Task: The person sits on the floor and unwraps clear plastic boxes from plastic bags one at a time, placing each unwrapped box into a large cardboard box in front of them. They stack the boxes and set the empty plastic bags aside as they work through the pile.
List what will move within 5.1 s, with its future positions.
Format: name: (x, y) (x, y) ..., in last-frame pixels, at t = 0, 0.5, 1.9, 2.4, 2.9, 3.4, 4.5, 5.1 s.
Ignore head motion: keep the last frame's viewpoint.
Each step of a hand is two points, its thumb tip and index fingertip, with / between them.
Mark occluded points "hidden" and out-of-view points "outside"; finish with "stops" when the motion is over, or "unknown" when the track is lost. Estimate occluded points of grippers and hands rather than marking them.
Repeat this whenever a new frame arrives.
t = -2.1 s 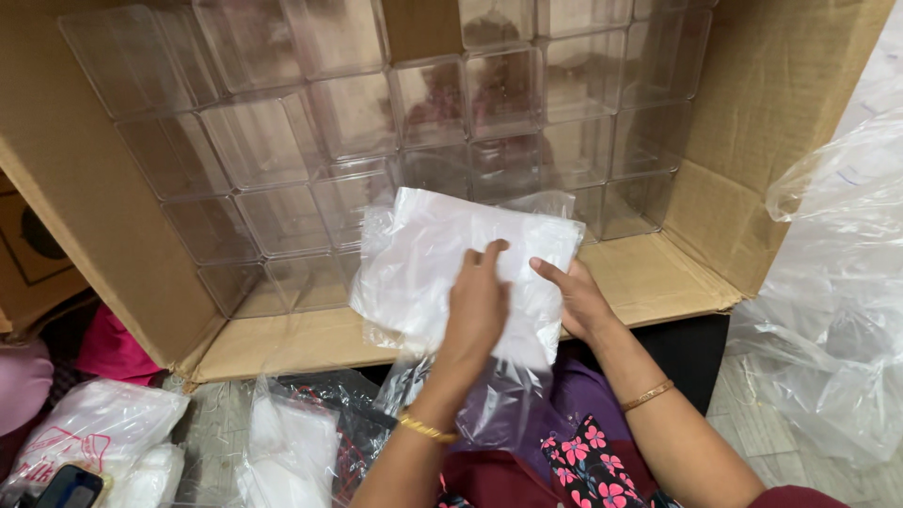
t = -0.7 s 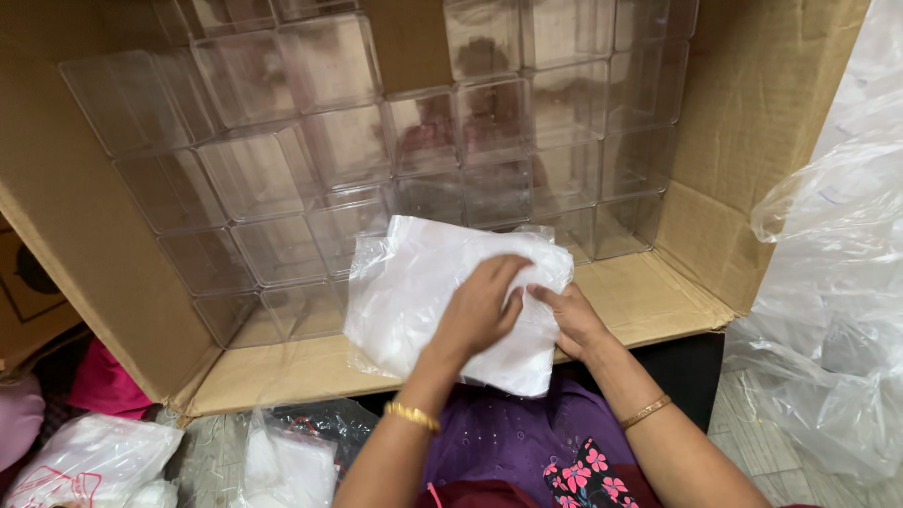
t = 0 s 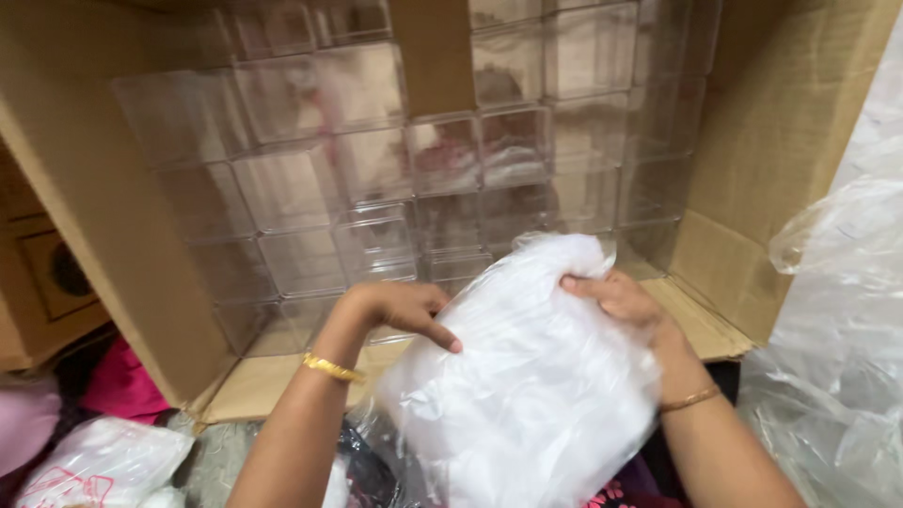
bundle of white translucent plastic bags: (519, 378) (447, 403) (469, 411) (469, 423) (479, 430) (465, 444) (442, 449) (453, 462)
thin clear plastic bag: hidden hidden hidden hidden (427, 384) (445, 406) (452, 390) (458, 409)
left hand: (458, 353)/(456, 341) (399, 349)/(409, 323) (428, 311)/(427, 301) (437, 315)/(450, 320) (453, 317)/(452, 312) (429, 303)/(448, 316) (447, 322)/(459, 316) (437, 315)/(447, 329)
right hand: (562, 287)/(545, 274) (452, 331)/(438, 327) (496, 326)/(491, 320) (524, 284)/(511, 283) (512, 263)/(484, 284) (510, 325)/(495, 321) (527, 303)/(515, 298) (525, 309)/(514, 315)

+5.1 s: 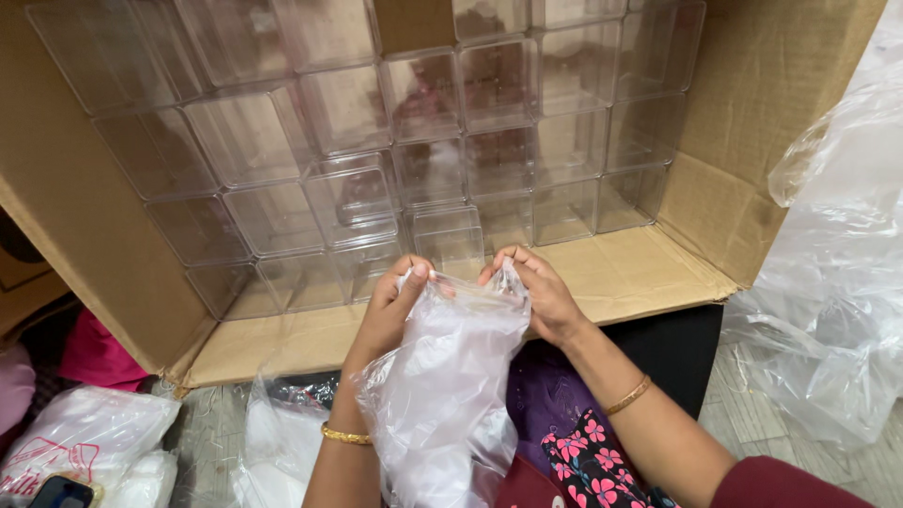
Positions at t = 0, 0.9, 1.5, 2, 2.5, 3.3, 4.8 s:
bundle of white translucent plastic bags: (440, 409) (405, 384) (453, 413) (427, 399) (465, 386) (426, 392) (345, 412)
clear plastic box: (447, 241) (446, 237) (485, 272) (540, 332) outside hidden hidden
thin clear plastic bag: (444, 360) (449, 293) (478, 272) (558, 362) (892, 112) hidden hidden
clear plastic box: (353, 203) (353, 203) (353, 203) (353, 203) (353, 203) (353, 203) (416, 307)
thin clear plastic bag: hidden hidden hidden hidden hidden (469, 365) (398, 355)
left hand: (420, 268)/(430, 282) (416, 254)/(411, 244) (442, 283)/(452, 285) (494, 247)/(491, 257) (459, 264)/(468, 261) (375, 264)/(392, 270) (413, 234)/(421, 245)
right hand: (509, 260)/(498, 266) (492, 228)/(471, 201) (515, 265)/(511, 262) (569, 281)/(548, 277) (884, 108)/outside (474, 253)/(468, 273) (432, 292)/(402, 294)

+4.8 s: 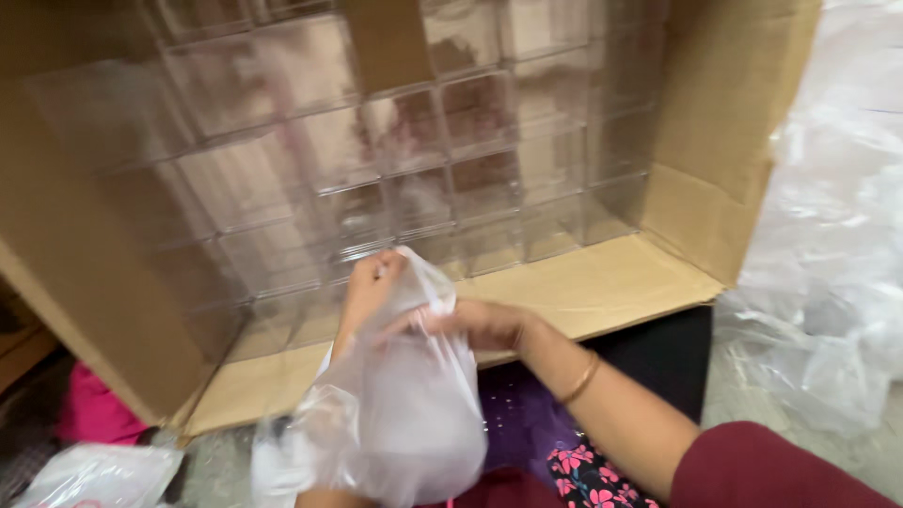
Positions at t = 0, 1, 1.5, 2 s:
bundle of white translucent plastic bags: (353, 444) (439, 396) (451, 377) (459, 373)
clear plastic box: (416, 332) (857, 97) hidden hidden
thin clear plastic bag: (402, 381) (864, 91) hidden hidden
left hand: (408, 259)/(417, 270) (423, 293)/(433, 303) (420, 305)/(433, 311) (428, 303)/(440, 307)
right hand: (431, 315)/(402, 320) (786, 147)/(877, 114) unknown

